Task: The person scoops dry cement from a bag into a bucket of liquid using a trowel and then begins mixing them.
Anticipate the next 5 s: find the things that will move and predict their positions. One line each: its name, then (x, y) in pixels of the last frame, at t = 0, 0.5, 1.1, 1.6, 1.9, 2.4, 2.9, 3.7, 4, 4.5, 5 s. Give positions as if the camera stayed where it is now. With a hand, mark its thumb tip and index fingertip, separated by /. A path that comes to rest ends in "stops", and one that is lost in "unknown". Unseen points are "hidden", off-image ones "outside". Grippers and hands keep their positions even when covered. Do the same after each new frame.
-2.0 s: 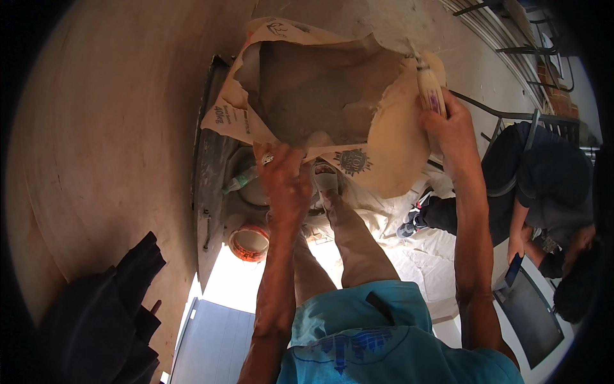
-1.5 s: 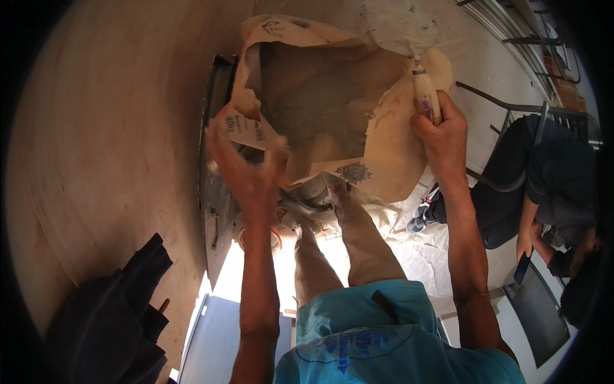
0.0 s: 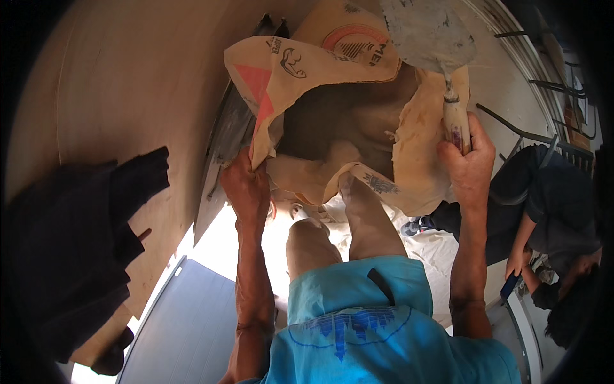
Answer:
brown paper cement bag: (347, 125) (308, 220) (273, 293) (271, 297) (275, 293) (267, 275) (267, 258) (277, 245) (275, 250) (279, 248) (274, 253)
metal trowel with wooden handle: (445, 73) (412, 161) (344, 284) (289, 273) (280, 271) (257, 263) (257, 235) (284, 238) (289, 238) (293, 229) (289, 240)
left hand: (262, 158)/(257, 152) (248, 231)/(244, 226) (231, 291)/(227, 285) (240, 311)/(240, 310) (251, 309)/(254, 309) (269, 291)/(270, 290) (278, 282)/(279, 283) (278, 277)/(280, 278) (282, 280)/(283, 280) (293, 279)/(291, 275) (275, 276)/(279, 277)
right hand: (446, 141)/(449, 124) (405, 222)/(412, 204) (352, 307)/(353, 291) (321, 295)/(318, 285) (308, 289)/(305, 280) (279, 274)/(272, 267) (275, 243)/(271, 235) (300, 240)/(293, 236) (301, 241)/(294, 237) (300, 233)/(303, 231) (291, 238)/(293, 234)

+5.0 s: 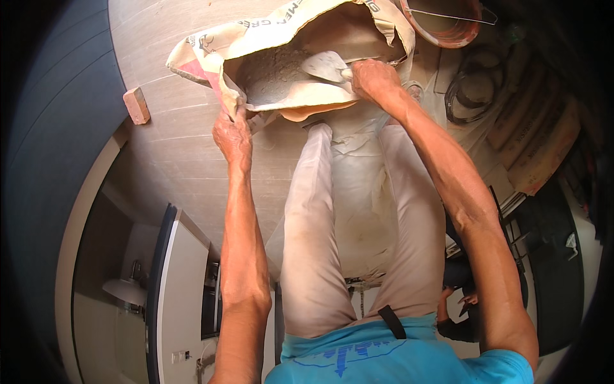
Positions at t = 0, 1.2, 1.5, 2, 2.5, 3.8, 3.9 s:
brown paper cement bag: (293, 60) (297, 41) (301, 41) (301, 46) (303, 46) (311, 49) (311, 49)
metal trowel with wooden handle: (342, 71) (326, 55) (313, 68) (298, 66) (349, 77) (455, 43) (455, 42)
left hand: (242, 100)/(239, 108) (291, 94)/(286, 83) (287, 86)/(282, 77) (247, 95)/(246, 89) (235, 90)/(230, 88) (223, 98)/(222, 102) (223, 99)/(222, 102)
right hand: (363, 75)/(362, 73) (329, 58)/(344, 62) (328, 74)/(325, 70) (329, 75)/(325, 72) (385, 96)/(373, 91) (466, 72)/(456, 64) (465, 70)/(455, 63)

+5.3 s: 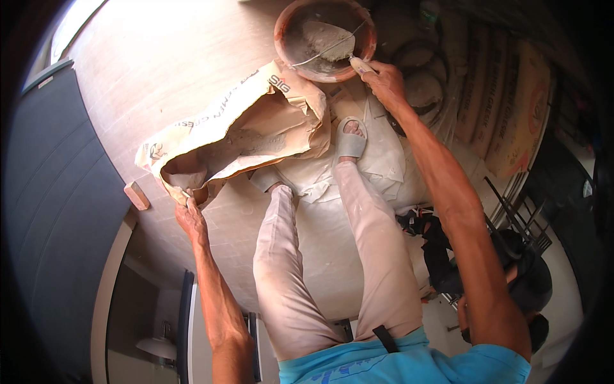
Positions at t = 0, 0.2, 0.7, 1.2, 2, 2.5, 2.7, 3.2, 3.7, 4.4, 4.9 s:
brown paper cement bag: (240, 132) (239, 131) (239, 132) (237, 129) (232, 133) (229, 126) (226, 126) (206, 135) (223, 132) (220, 148) (230, 165)
metal trowel with wooden handle: (346, 54) (347, 52) (366, 57) outside (341, 151) (310, 164) (301, 168) (257, 169) (257, 172) (259, 180) (261, 189)
left hand: (189, 195)/(190, 194) (190, 196)/(192, 195) (192, 195)/(193, 193) (194, 194)/(194, 191) (201, 196)/(200, 191) (181, 192)/(176, 193) (175, 178)/(170, 178) (156, 180)/(158, 167) (148, 170)/(153, 169) (160, 197)/(163, 201) (171, 214)/(171, 210)
right hand: (364, 75)/(363, 67) (364, 73)/(363, 63) (397, 77)/(391, 63) outside (361, 179)/(361, 162) (332, 186)/(332, 179) (323, 190)/(324, 183) (271, 192)/(273, 185) (261, 197)/(268, 187) stops

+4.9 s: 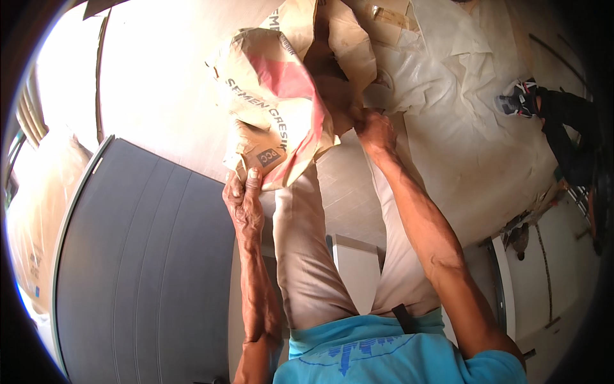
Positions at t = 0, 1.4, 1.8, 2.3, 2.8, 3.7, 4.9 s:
brown paper cement bag: (296, 86) (276, 83) (270, 86) (271, 93) (270, 89) (272, 92) (277, 82)
metal trowel with wooden handle: (355, 110) (331, 62) (301, 45) (310, 51) (294, 48) (290, 92) (330, 82)
left hand: (254, 166)/(257, 165) (211, 81)/(202, 59) (184, 74)/(183, 76) (193, 84)/(196, 86) (200, 126)/(181, 122) (197, 87)/(197, 112) (217, 125)/(181, 134)
right hand: (360, 122)/(362, 112) (352, 82)/(349, 68) (326, 60)/(319, 46) (334, 63)/(326, 49) (317, 55)/(312, 50) (307, 83)/(304, 81) (369, 89)/(357, 79)

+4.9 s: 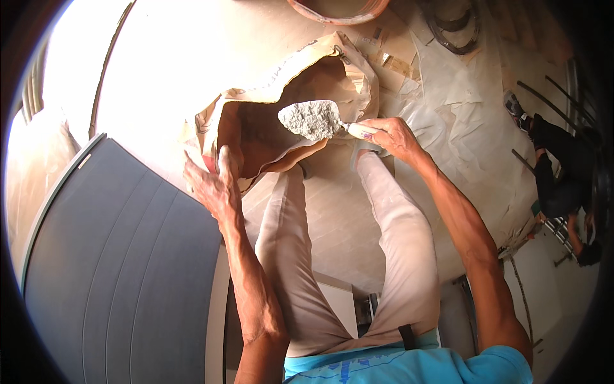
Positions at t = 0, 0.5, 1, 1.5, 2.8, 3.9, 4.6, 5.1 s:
brown paper cement bag: (283, 115) (282, 113) (282, 113) (282, 113) (282, 113) (282, 119) (277, 124) (272, 120)
metal trowel with wooden handle: (338, 125) (368, 89) (376, 12) (363, 9) outside (324, 98) (335, 79) (313, 86)
left hand: (226, 151)/(186, 153) (293, 190)/(276, 166) (313, 180)/(309, 161) (311, 174)/(306, 159) (314, 174)/(304, 158) (248, 163)/(251, 168) (261, 181)/(263, 180) (246, 170)/(236, 162)
right hand: (373, 136)/(362, 125) (413, 115)/(398, 98) (405, 37)/(394, 28) (381, 30)/(376, 24) (390, 12)/outside (360, 110)/(346, 94) (346, 89)/(338, 72) (329, 97)/(322, 83)

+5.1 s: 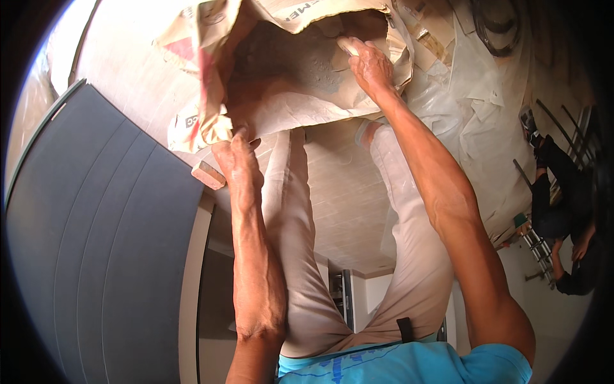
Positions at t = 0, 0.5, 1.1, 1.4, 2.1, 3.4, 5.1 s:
metal trowel with wooden handle: (340, 40) (319, 43) (301, 66) (293, 71) (331, 84) outside (376, 81)
left hand: (245, 124)/(233, 113) (225, 129)/(217, 125) (232, 125)/(230, 124) (236, 130)/(236, 125) (230, 129)/(228, 134) (229, 126)/(228, 125) (239, 132)/(238, 138)
right hand: (356, 57)/(351, 40) (341, 59)/(331, 44) (322, 76)/(311, 63) (312, 75)/(307, 69) (374, 99)/(356, 83) (446, 5)/outside (420, 100)/(409, 79)

